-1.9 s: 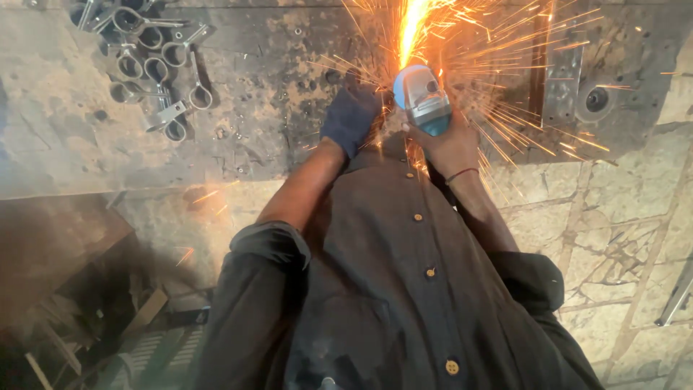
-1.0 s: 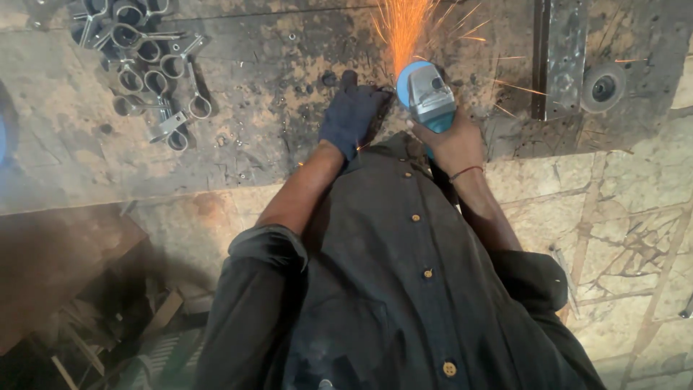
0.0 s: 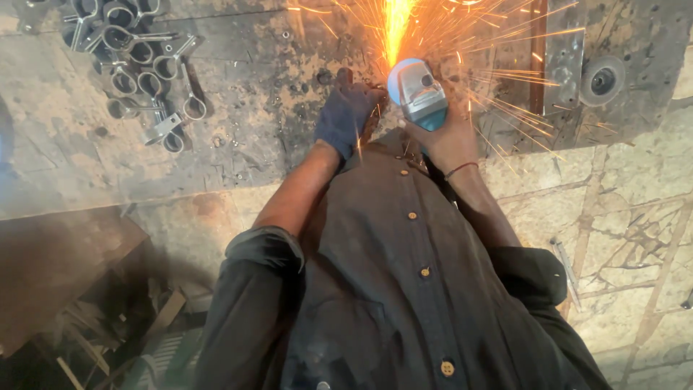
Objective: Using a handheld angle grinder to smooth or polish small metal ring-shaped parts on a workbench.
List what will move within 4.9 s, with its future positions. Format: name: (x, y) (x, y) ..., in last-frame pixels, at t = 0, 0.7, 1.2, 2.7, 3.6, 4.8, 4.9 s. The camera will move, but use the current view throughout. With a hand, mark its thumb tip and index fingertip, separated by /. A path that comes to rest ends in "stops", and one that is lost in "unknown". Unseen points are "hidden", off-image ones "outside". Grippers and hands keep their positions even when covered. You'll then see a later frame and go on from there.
left hand: (375, 103)/(382, 97) (369, 91)/(373, 97) (373, 100)/(382, 92) (365, 90)/(367, 89) (369, 100)/(368, 101) (373, 102)/(381, 97) (376, 102)/(376, 100)

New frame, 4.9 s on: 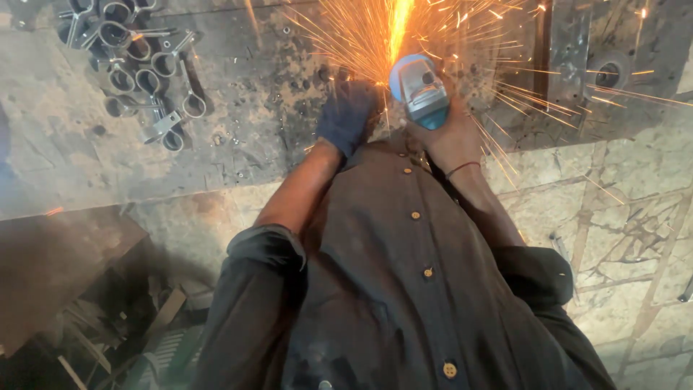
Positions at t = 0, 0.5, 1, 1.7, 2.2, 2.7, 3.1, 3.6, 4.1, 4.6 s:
teal angle grinder with blue disc: (429, 110) (429, 109) (434, 109) (426, 104) (445, 108) (451, 112) (449, 110) (439, 111) stops
small metal ring clamp with stem: hidden hidden (378, 81) (381, 86) (384, 89) (396, 100) (395, 88) stops
left hand: (376, 98)/(377, 97) (376, 102)/(383, 97) (374, 99)/(382, 89) (371, 102)/(372, 99) (378, 104)/(383, 93) (387, 115)/(386, 106) (386, 98)/(392, 88) (375, 92)/(381, 79) (384, 97)/(382, 87) (377, 94)/(382, 83)
right hand: (405, 120)/(442, 85) (408, 124)/(440, 98) (409, 118)/(459, 81) (401, 117)/(440, 83) (417, 118)/(459, 108) (423, 121)/(464, 105) (423, 120)/(460, 108) (415, 122)/(457, 104) (415, 123)/(450, 109) (415, 123)/(453, 108)

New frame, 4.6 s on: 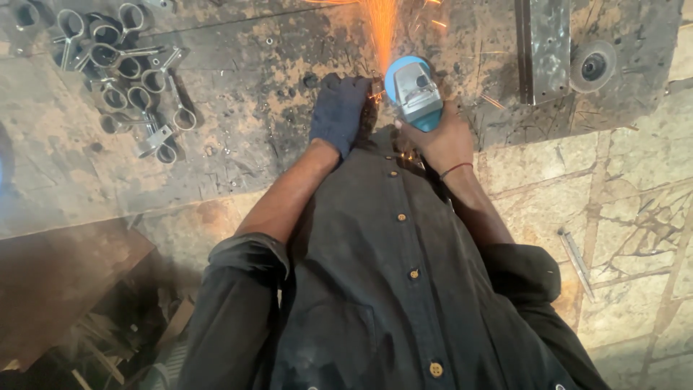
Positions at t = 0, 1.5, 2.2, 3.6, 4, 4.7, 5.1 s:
teal angle grinder with blue disc: (423, 113) (444, 113) (442, 120) (436, 124) (437, 123) (438, 121) (459, 122)
small metal ring clamp with stem: (375, 95) (386, 99) (393, 91) (394, 100) (394, 101) (397, 101) (392, 90)
left hand: (362, 99)/(367, 88) (369, 98)/(371, 87) (381, 106)/(395, 90) (384, 109)/(396, 87) (385, 109)/(395, 92) (387, 110)/(392, 94) (371, 81)/(361, 80)
right hand: (401, 125)/(438, 108) (417, 119)/(455, 107) (417, 128)/(456, 124) (415, 131)/(453, 124) (414, 131)/(451, 120) (414, 130)/(449, 127) (434, 128)/(466, 127)

